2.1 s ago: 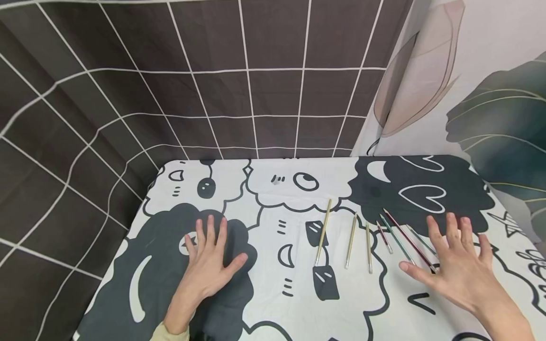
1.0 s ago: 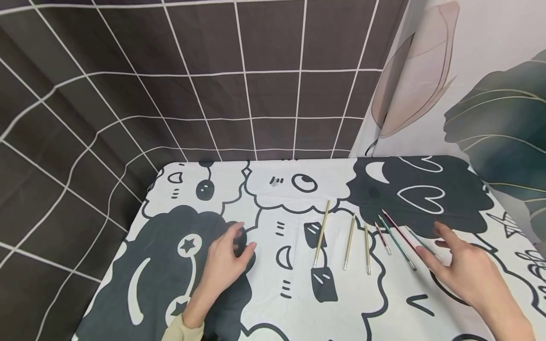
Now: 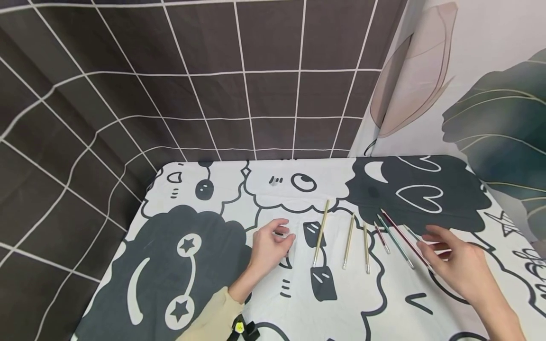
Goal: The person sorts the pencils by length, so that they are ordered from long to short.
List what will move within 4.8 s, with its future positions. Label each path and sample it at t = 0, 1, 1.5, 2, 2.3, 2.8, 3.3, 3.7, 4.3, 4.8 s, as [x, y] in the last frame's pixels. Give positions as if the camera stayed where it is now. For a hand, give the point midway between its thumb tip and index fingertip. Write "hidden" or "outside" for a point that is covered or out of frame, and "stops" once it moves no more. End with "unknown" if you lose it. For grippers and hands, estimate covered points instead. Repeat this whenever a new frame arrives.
left hand: [294, 230] [315, 229] [321, 231] stops
right hand: [430, 238] [426, 238] [426, 238] [425, 239] [423, 239] [420, 241] [418, 241] stops

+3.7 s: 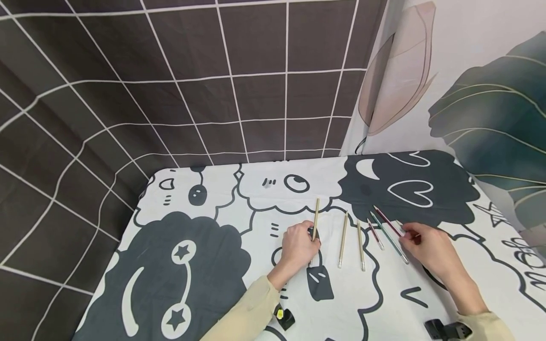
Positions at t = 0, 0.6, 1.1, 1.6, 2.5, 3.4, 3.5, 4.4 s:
long red pencil: [400, 237] [401, 237] [400, 237] [401, 236] [399, 236] [395, 236] [394, 236] [381, 235]
right hand: [409, 238] [407, 239] [408, 238] [408, 238] [407, 238] [403, 237] [402, 236] [387, 235]

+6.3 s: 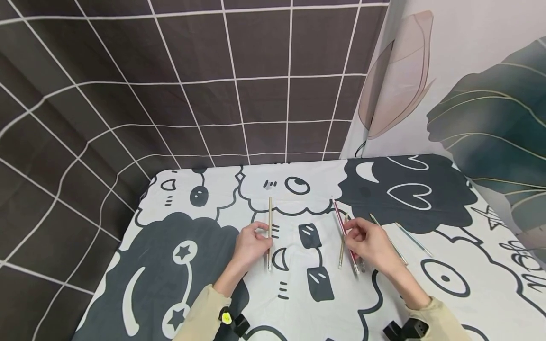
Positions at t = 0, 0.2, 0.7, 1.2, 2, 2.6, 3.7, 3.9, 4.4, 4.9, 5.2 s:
long yellow pencil: [270, 234] [267, 234] [259, 235] [256, 236] stops
long red pencil: [346, 238] [343, 237] [342, 238] [338, 240] [331, 242] [319, 242] [294, 242] [290, 241] [284, 241] [277, 240] [273, 240]
left hand: [273, 238] [269, 239] [260, 239] stops
right hand: [352, 235] [351, 235] [349, 237] [343, 238] [336, 240] [323, 240] [299, 241] [295, 241] [288, 241] [281, 240] [277, 240]

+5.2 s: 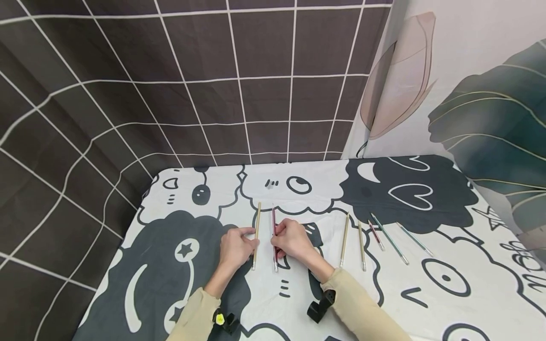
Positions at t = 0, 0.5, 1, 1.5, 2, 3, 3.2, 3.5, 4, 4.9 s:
right hand: [279, 238] [276, 238] [276, 238] [273, 239] [271, 239] [269, 240] [269, 240] [273, 238] [286, 235] [293, 233]

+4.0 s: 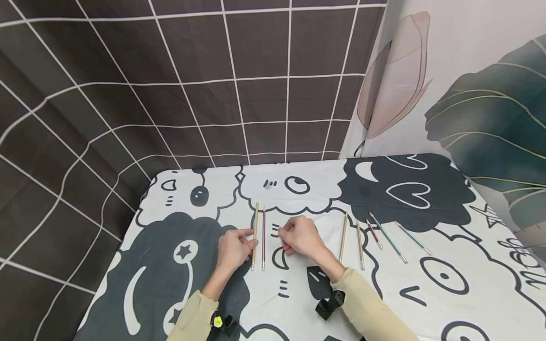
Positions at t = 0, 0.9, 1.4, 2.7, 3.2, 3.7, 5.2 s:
left hand: [257, 237] [256, 237] [255, 233] [304, 231] [314, 231] [325, 233] [346, 235]
right hand: [285, 235] [291, 233] [308, 229] [376, 220] [393, 221] [401, 224] [401, 231]

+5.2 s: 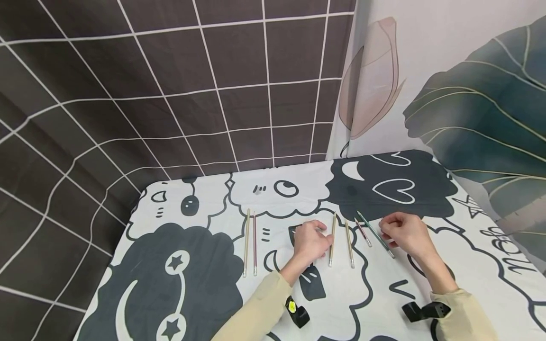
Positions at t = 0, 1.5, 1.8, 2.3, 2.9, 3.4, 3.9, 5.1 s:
medium yellow pencil: [333, 240] [333, 240] [332, 239] [332, 238] [331, 238] [330, 238] [328, 238] [318, 237]
left hand: [334, 234] [338, 235] [338, 235] [336, 237] [334, 241] [334, 244] [333, 239] [323, 235]
right hand: [387, 227] [386, 228] [386, 228] [384, 230] [380, 232] [382, 234] [383, 232] [376, 230]

